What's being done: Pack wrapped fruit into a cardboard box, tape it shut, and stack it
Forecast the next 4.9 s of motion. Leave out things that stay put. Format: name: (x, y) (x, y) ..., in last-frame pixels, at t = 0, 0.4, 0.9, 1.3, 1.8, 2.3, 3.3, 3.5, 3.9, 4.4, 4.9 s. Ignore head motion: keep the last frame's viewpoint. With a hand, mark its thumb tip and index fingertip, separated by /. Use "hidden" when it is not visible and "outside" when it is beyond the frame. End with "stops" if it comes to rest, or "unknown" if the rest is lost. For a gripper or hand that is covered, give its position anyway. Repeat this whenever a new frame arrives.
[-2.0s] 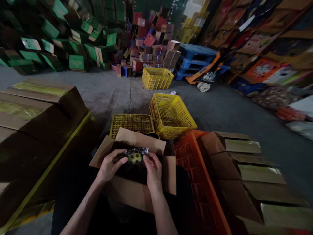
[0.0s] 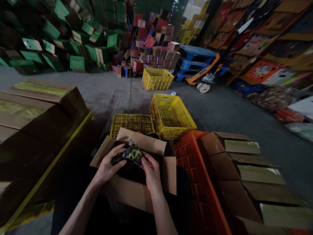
left hand: (125, 159)/(124, 144) (125, 158)/(125, 152) (122, 154)/(121, 153) (122, 155)/(121, 144) (124, 157)/(124, 143) (132, 160)/(135, 157) (132, 162)/(132, 154) (132, 162)/(133, 151) (129, 157)/(131, 149) (129, 161)/(130, 150) (127, 161)/(127, 148)
right hand: (142, 156)/(141, 152) (137, 159)/(136, 155) (129, 168)/(132, 151) (137, 159)/(132, 159) (140, 157)/(137, 159) (138, 167)/(132, 161) (145, 155)/(148, 148) (146, 155)/(145, 155) (146, 154)/(145, 147) (144, 156)/(145, 153) (141, 160)/(142, 156)

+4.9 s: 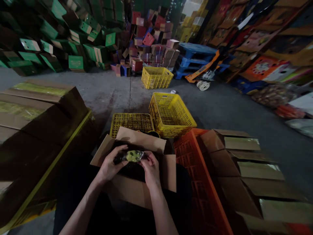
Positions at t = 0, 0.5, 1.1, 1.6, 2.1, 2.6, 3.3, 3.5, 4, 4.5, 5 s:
plastic-wrapped green fruit: hidden hidden hidden hidden hidden hidden hidden hidden (147, 157) (137, 154) (137, 154)
left hand: (127, 159)/(127, 146) (131, 162)/(127, 143) (128, 164)/(125, 142) (132, 165)/(132, 152) (132, 166)/(134, 155) (131, 163)/(129, 144) (129, 158)/(131, 146) (129, 155)/(130, 147) (129, 156)/(131, 146) (129, 159)/(130, 150) (123, 154)/(123, 151)
right hand: (141, 158)/(142, 155) (145, 161)/(147, 163) (136, 159)/(138, 149) (138, 157)/(139, 156) (132, 163)/(137, 149) (141, 161)/(143, 153) (152, 164)/(148, 160) (151, 166)/(147, 160) (148, 159)/(149, 157) (146, 154)/(145, 152) (149, 152)/(150, 152)

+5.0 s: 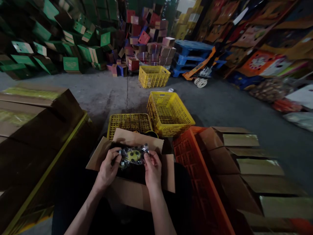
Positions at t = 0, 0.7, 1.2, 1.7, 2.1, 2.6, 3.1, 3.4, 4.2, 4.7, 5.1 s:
plastic-wrapped green fruit: (134, 155) (133, 157) (132, 158) (132, 155) (132, 158) (127, 157) (132, 158) (133, 161) (133, 159) (131, 159) (129, 160)
left hand: (119, 156)/(120, 153) (124, 160)/(119, 144) (123, 161)/(124, 152) (125, 161)/(121, 145) (130, 167)/(130, 150) (124, 164)/(120, 147) (126, 165)/(124, 155) (125, 161)/(127, 160) (126, 162)/(122, 146) stops
right hand: (146, 154)/(147, 153) (142, 157)/(145, 150) (137, 157)/(139, 153) (143, 155)/(144, 152) (144, 156)/(144, 157) (137, 158)/(142, 146) (141, 157)/(143, 155) (141, 158)/(141, 156) (144, 155)/(144, 155) (141, 158)/(143, 156) (137, 163)/(138, 152)

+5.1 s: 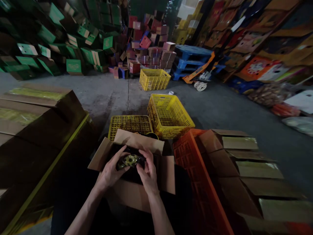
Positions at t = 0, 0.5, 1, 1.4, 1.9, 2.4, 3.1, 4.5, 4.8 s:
plastic-wrapped green fruit: (131, 161) (133, 158) (132, 157) (133, 160) (125, 162) (124, 163) (123, 160) hidden hidden
left hand: (127, 165)/(124, 146) (128, 168)/(122, 144) (126, 163)/(124, 150) (127, 165)/(122, 146) (124, 160)/(129, 148) (125, 164)/(128, 148) (124, 160)/(126, 146) (112, 156)/(119, 146) (118, 161)/(124, 149)
right hand: (138, 164)/(140, 152) (141, 163)/(140, 163) (144, 161)/(147, 151) (142, 159)/(143, 158) (150, 164)/(144, 160) (138, 172)/(137, 164) (137, 170)/(140, 167) (143, 160)/(142, 161) (138, 162)/(132, 160)

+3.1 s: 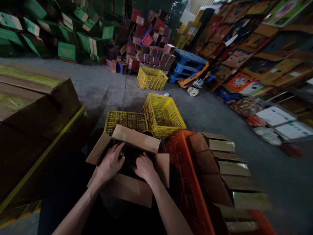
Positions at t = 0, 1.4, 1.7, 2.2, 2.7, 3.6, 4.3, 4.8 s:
left hand: (122, 155)/(125, 142) (111, 151)/(119, 142) (116, 156)/(123, 144) (123, 160)/(129, 148) (113, 151)/(121, 145) (114, 153)/(120, 148) (121, 157)/(123, 152) (124, 169)/(125, 162)
right hand: (134, 166)/(137, 163) (141, 156)/(139, 157) (136, 158)/(130, 156) (130, 164)/(128, 152) (132, 157)/(122, 151) (129, 161)/(126, 153) (135, 160)/(128, 149) (137, 159)/(139, 153)

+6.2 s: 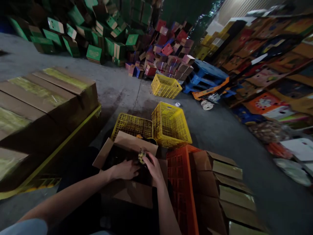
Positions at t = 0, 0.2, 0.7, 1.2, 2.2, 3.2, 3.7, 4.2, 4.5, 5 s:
left hand: (137, 171)/(141, 168) (119, 169)/(122, 170) (120, 168)/(120, 168) unknown
right hand: (144, 156)/(142, 153) (143, 156)/(142, 153) (141, 159)/(143, 152) (120, 158)/(118, 150) (129, 157)/(123, 152) (130, 170)/(130, 162) (142, 170)/(137, 160) (140, 175)/(135, 167) (143, 172)/(139, 162) (137, 175)/(134, 162)

